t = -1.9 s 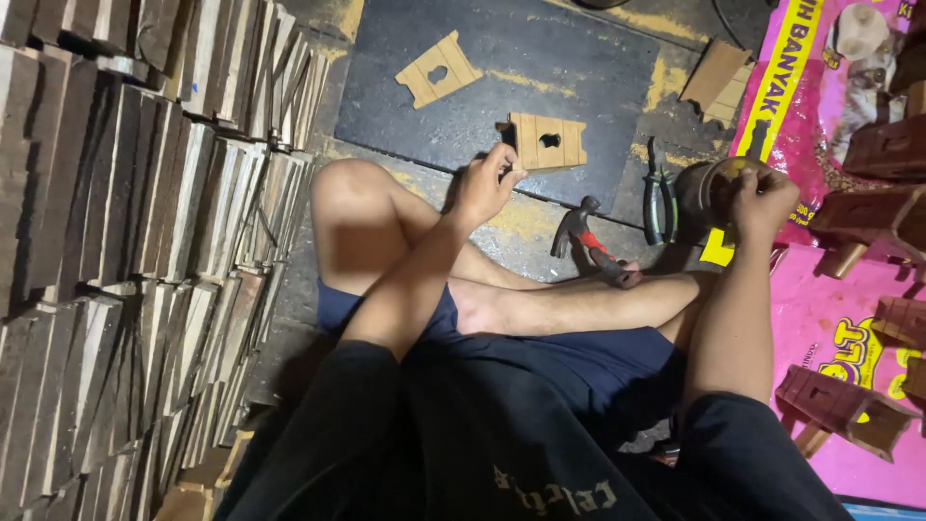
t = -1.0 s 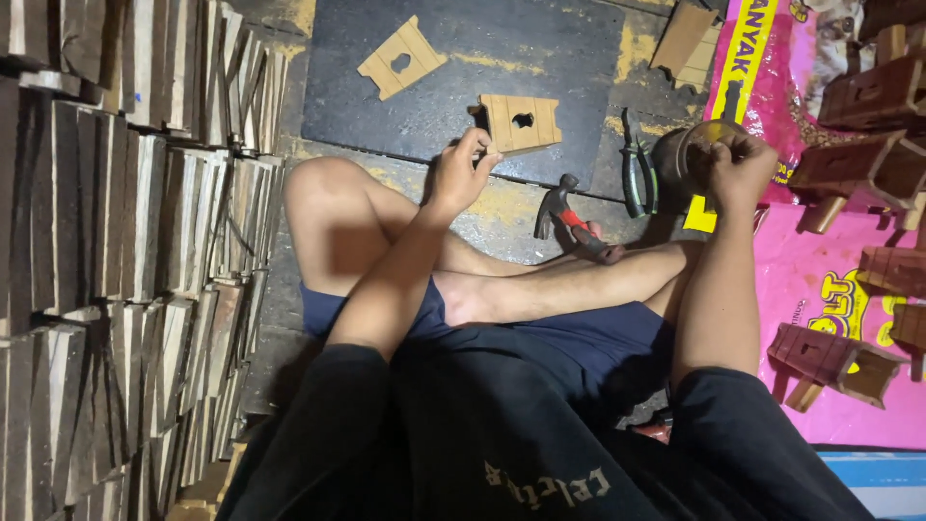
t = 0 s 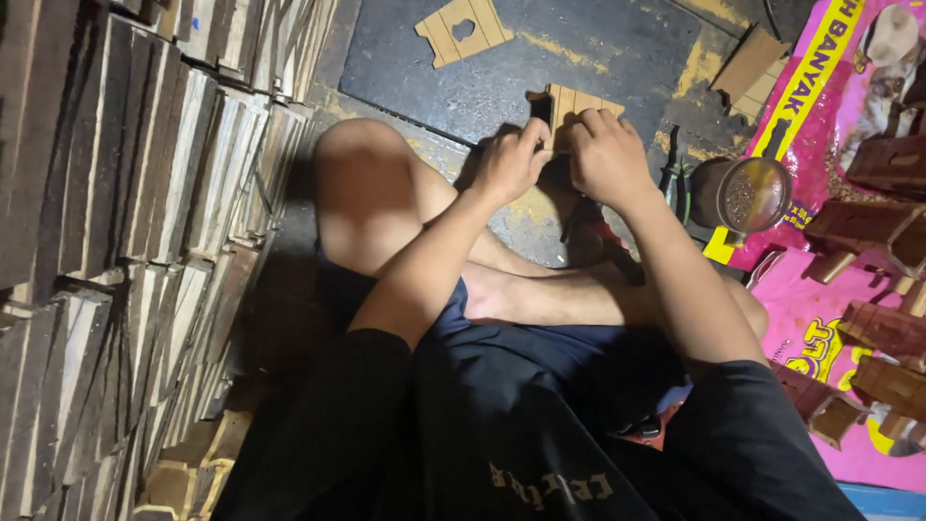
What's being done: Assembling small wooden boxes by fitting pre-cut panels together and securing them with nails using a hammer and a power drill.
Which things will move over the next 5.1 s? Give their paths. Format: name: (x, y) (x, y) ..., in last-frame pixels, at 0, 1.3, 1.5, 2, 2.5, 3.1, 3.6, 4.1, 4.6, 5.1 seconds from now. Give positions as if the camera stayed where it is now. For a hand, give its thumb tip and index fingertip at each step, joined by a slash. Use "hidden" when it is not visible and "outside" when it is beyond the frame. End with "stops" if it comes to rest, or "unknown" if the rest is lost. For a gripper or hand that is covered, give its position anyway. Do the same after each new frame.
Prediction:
partly assembled wooden box: (574, 113) (582, 116) (582, 115) (587, 118) (595, 133) (588, 129) stops
claw hammer with red and black handle: (602, 234) (602, 234) (602, 234) (607, 235) (612, 235) (650, 193) (621, 186) (611, 187) (618, 182) (618, 178)
right hand: (576, 148)/(576, 140) (581, 154)/(579, 141) (582, 153)/(577, 139) (569, 150)/(568, 160) (600, 270)/(621, 236) (642, 219)/(657, 185) (602, 210)/(618, 191) (595, 212)/(609, 193) (602, 205)/(619, 181) (606, 204)/(621, 179)

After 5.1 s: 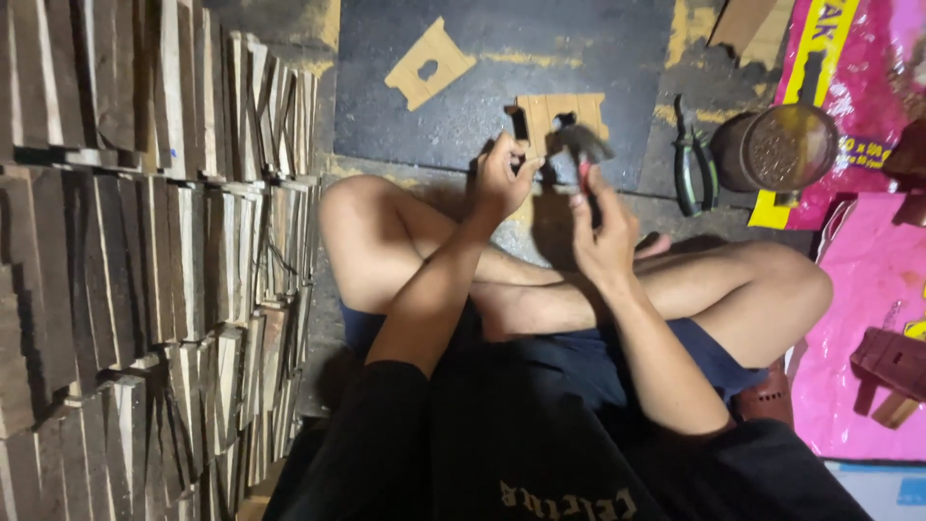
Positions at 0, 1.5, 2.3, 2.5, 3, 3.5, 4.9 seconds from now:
partly assembled wooden box: (557, 120) (695, 257) (717, 310) (681, 255) (540, 149) (517, 101) (525, 113)
wooden panel with cut-out hole: (430, 65) (430, 65) (430, 65) (430, 65) (430, 65) (430, 65) (523, 107)
claw hammer with red and black handle: (584, 171) hidden hidden hidden (581, 229) (602, 197) (669, 193)
left hand: (541, 162)/(523, 155) (652, 327)/(665, 324) (694, 419)/(686, 396) (654, 364)/(652, 314) (494, 131)/(499, 115) (479, 115)/(477, 119) (503, 160)/(505, 74)
right hand: (579, 200)/(588, 171) (699, 290)/(754, 210) (757, 301)/(781, 267) (607, 289)/(726, 186) (624, 115)/(593, 128) (617, 210)/(586, 172) (541, 151)/(539, 81)

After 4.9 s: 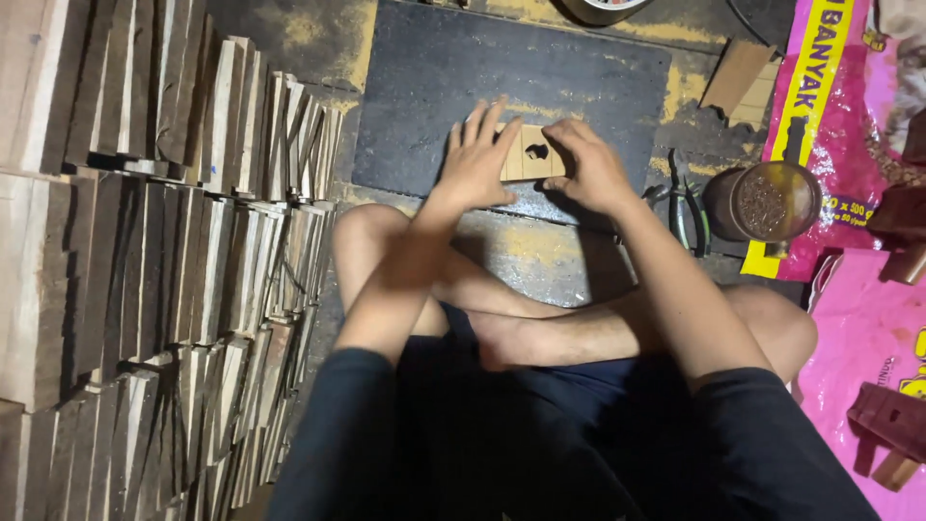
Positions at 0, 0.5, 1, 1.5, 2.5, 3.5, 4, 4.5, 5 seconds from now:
partly assembled wooden box: (532, 156) (544, 171) (534, 174) (533, 171) (561, 175) (567, 176) stops
wooden panel with cut-out hole: (531, 152) (544, 168) (532, 172) (530, 169) (560, 172) (567, 173) stops
left hand: (511, 196)/(516, 122) (511, 196)/(531, 131) (514, 199)/(527, 140) (515, 196)/(525, 137) (551, 197)/(566, 142) (561, 198)/(573, 145) stops
right hand: (546, 190)/(546, 129) (617, 192)/(639, 137) (750, 219)/(761, 203) (749, 220)/(750, 194) (785, 203)/(780, 185) (600, 196)/(591, 171) (589, 187)/(584, 170) (591, 185)/(591, 176) (583, 190)/(582, 184)

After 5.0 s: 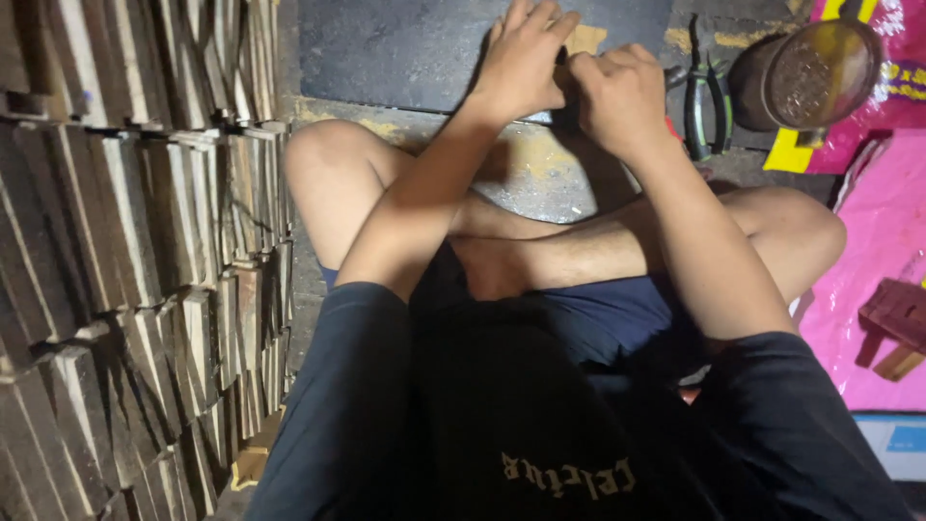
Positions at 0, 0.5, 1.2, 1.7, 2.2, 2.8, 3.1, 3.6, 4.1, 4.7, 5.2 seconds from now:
partly assembled wooden box: (570, 55) (558, 52) (562, 56) (553, 55) (558, 53) (560, 59) (557, 57) (561, 45) (557, 49) (560, 48) (650, 146)
wooden panel with cut-out hole: (570, 51) (557, 48) (562, 53) (553, 52) (558, 49) (559, 56) (556, 54) (561, 41) (558, 46) (560, 42) (589, 161)
claw hammer with red and black handle: (671, 127) (671, 127) (653, 115) (669, 93) (658, 84) (663, 78) (668, 80) (639, 87) (621, 97) (689, 111) (674, 148)
left hand: (550, 88)/(575, 17) (558, 86)/(571, 10) (560, 86)/(573, 12) (546, 87)/(557, 9) (554, 82)/(568, 12) (555, 91)/(567, 20) (550, 86)/(564, 17) (558, 77)/(571, 4) (555, 78)/(565, 11) (565, 76)/(559, 2) (616, 200)/(593, 131)
right hand: (583, 80)/(581, 72) (585, 108)/(596, 47) (647, 156)/(659, 139) (642, 133)/(660, 92) (636, 125)/(655, 84) (644, 115)/(669, 78) (649, 111)/(675, 76) (626, 119)/(634, 86) (613, 125)/(621, 96) (671, 143)/(697, 104) (652, 196)/(806, 73)

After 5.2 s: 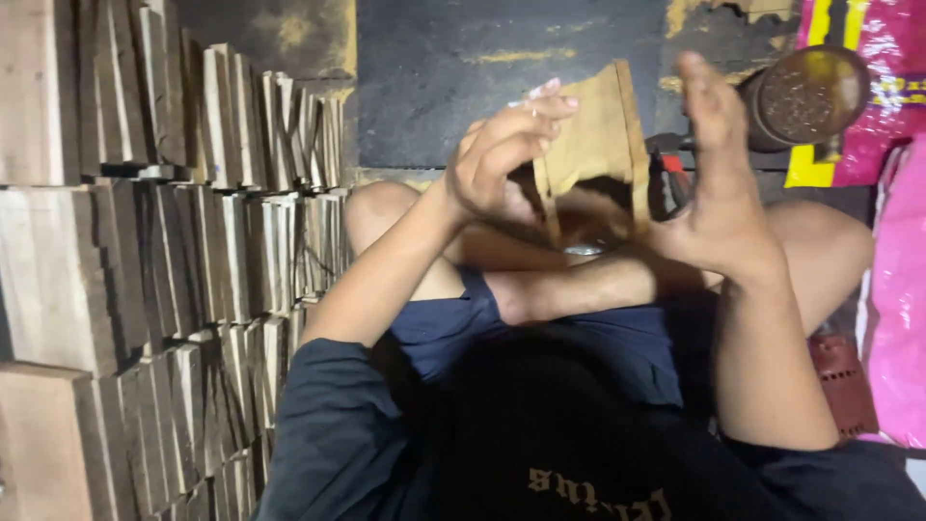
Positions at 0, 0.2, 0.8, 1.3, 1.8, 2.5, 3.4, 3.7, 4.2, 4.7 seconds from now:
partly assembled wooden box: (590, 152) (588, 170) (608, 155) (575, 129) (570, 129) (562, 129) (550, 116) (545, 118) (551, 115) (558, 116)
wooden panel with cut-out hole: (544, 171) (542, 190) (563, 140) (568, 132) (570, 126) (562, 126) (549, 114) (544, 116) (550, 113) (557, 113)
left hand: (576, 201)/(539, 146) (561, 180)/(542, 166) (551, 136)/(563, 105) (566, 177)/(575, 78) (555, 171)/(606, 108) (566, 143)/(595, 128) (548, 155)/(538, 82) (538, 152)/(530, 99) (547, 154)/(531, 96) (554, 148)/(502, 105)
right hand: (621, 200)/(687, 75) (632, 209)/(612, 136) (588, 208)/(625, 138) (749, 129)/(813, 42) (833, 114)/(862, 88) (822, 107)/(819, 88) (600, 129)/(586, 101) (583, 133)/(569, 110) (575, 128)/(567, 119) (597, 149)/(580, 123)

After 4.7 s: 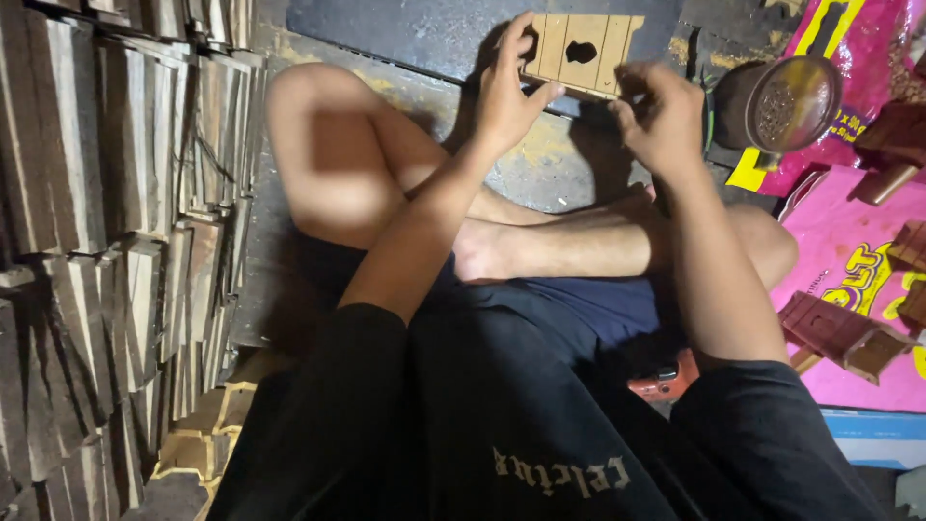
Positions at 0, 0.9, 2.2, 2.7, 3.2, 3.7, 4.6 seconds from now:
claw hammer with red and black handle: hidden hidden hidden (723, 103) (637, 113) (676, 114) (656, 126)
left hand: (557, 92)/(526, 15) (560, 95)/(538, 20) (580, 96)/(581, 62) (580, 94)/(582, 61) (573, 95)/(575, 60) (557, 91)/(573, 59) (564, 95)/(573, 65)
right hand: (622, 110)/(621, 74) (607, 98)/(622, 79) (615, 123)/(635, 80) (707, 142)/(732, 86) (630, 156)/(641, 124) (654, 151)/(678, 117) (638, 165)/(655, 142)

